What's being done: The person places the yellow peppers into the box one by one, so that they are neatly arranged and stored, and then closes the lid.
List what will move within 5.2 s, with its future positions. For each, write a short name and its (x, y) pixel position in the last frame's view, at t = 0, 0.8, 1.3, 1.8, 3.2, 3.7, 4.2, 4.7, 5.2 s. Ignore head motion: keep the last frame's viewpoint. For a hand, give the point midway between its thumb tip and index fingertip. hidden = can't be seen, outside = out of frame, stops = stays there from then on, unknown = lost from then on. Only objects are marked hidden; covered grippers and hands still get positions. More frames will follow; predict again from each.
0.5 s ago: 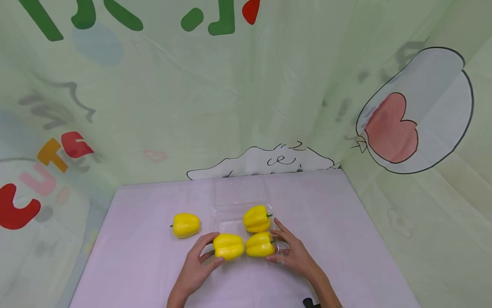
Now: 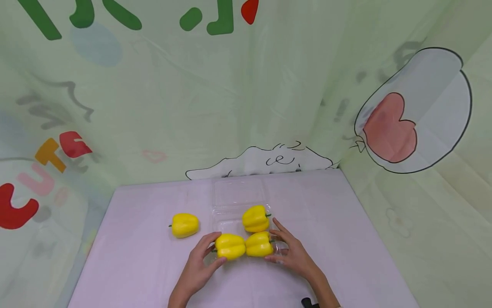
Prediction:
left hand: (237, 244) (235, 242) (236, 244) (236, 243) (237, 244) (236, 245) (236, 244) (240, 244) (223, 236)

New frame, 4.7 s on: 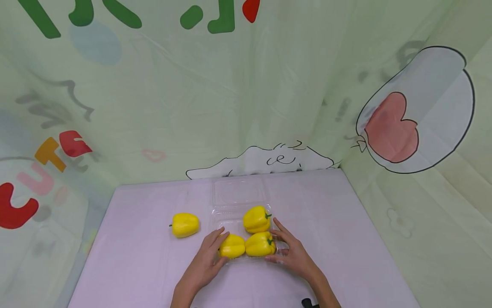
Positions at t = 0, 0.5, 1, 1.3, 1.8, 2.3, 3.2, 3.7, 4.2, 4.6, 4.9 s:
yellow bell pepper: (185, 225) (185, 225) (185, 225) (185, 225) (185, 224) (185, 224) (185, 225) (187, 225) (189, 223) (192, 220) (196, 220)
left hand: (240, 244) (224, 236) (194, 227) (193, 223) (191, 221) (191, 222) (191, 223) (192, 223) (193, 222) (197, 218) (201, 218)

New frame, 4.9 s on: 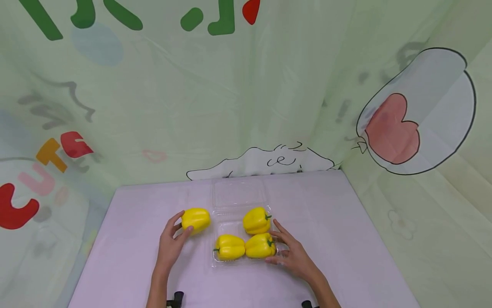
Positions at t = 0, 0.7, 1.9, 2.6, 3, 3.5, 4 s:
yellow bell pepper: (196, 221) (211, 220) (226, 220) stops
left hand: (201, 219) (216, 219) (233, 218) stops

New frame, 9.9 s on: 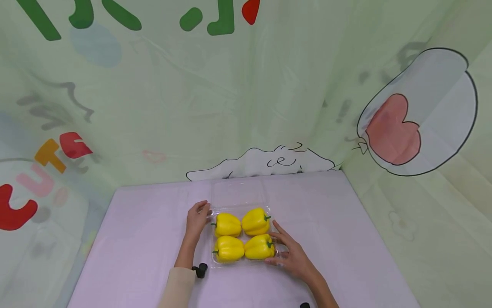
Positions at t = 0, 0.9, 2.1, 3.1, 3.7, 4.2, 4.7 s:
clear plastic box with hinged lid: (242, 225) (242, 224) (242, 222) (243, 227) (244, 235) stops
left hand: (220, 203) (223, 203) (223, 200) (221, 210) (218, 222) (220, 241) (226, 253)

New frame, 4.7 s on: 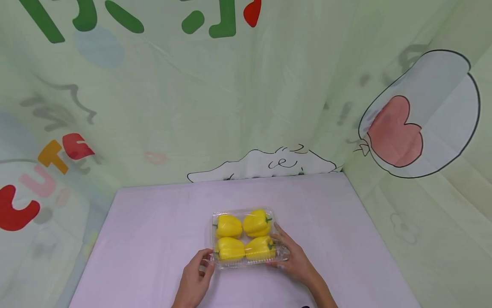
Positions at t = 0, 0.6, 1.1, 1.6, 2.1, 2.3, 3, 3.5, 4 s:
right hand: (277, 248) (277, 248) (278, 248) (285, 244) (288, 244) (290, 244) (290, 249) stops

